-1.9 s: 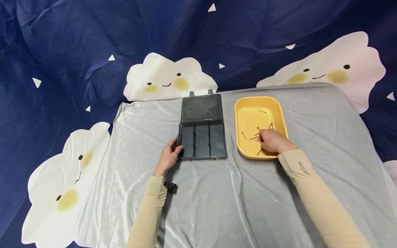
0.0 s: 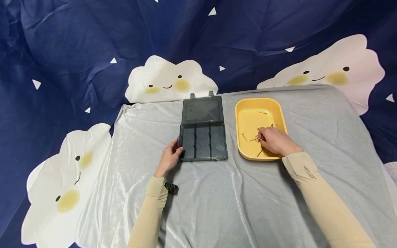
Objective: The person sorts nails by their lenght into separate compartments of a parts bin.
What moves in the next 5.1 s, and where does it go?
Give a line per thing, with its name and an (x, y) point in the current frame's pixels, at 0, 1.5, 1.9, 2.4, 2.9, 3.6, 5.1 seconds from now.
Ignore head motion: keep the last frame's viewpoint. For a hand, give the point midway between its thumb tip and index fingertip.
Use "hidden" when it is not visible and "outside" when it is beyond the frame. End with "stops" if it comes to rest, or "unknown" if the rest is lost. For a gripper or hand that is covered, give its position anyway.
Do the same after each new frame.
long dark nail: (261, 140) (259, 134) (260, 131) (252, 127) (243, 123) (218, 124) (202, 137)
right hand: (266, 140) (267, 135) (263, 130) (255, 128) (245, 124) (223, 125) (210, 129)

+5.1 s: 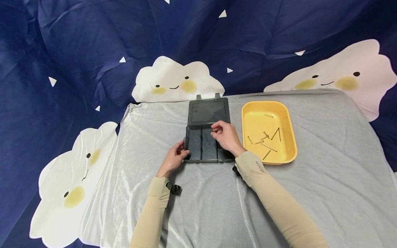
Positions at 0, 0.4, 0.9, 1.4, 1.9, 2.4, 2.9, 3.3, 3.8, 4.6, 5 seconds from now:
right hand: (216, 130) (220, 128) (229, 124) (243, 119) (263, 118) (272, 126) (271, 141) (273, 145) (275, 147) (273, 150) (273, 151)

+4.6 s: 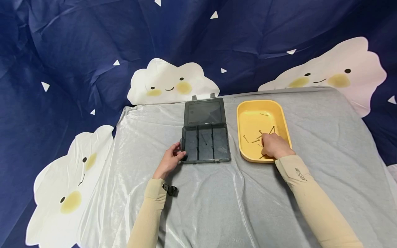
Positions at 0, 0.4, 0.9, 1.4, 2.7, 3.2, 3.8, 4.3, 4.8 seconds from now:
long dark nail: (261, 145) (261, 145) (262, 145) (261, 141) (262, 135) (258, 130) (251, 126) (242, 126) (230, 132)
right hand: (269, 149) (268, 149) (269, 148) (270, 146) (268, 137) (264, 133) (256, 128) (245, 128) (234, 133)

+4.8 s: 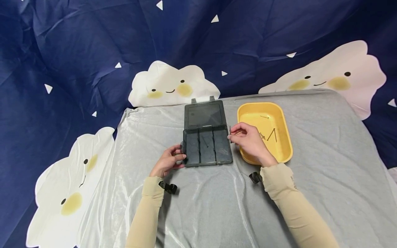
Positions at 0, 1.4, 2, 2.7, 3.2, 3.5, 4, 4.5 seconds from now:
long dark nail: (230, 134) (210, 151) stops
right hand: (234, 135) (215, 150) (216, 146) (228, 139) (251, 125) (263, 121) (268, 129) (272, 130)

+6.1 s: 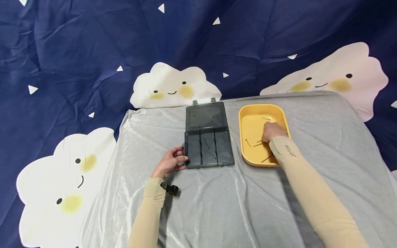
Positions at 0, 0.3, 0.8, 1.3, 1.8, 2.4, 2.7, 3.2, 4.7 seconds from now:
long dark nail: hidden (268, 135) (267, 134) (265, 130) (263, 123) (254, 117) (247, 116) (235, 118) (213, 140)
right hand: (272, 137) (271, 137) (269, 133) (270, 130) (268, 124) (259, 118) (253, 118) (241, 119) (217, 137)

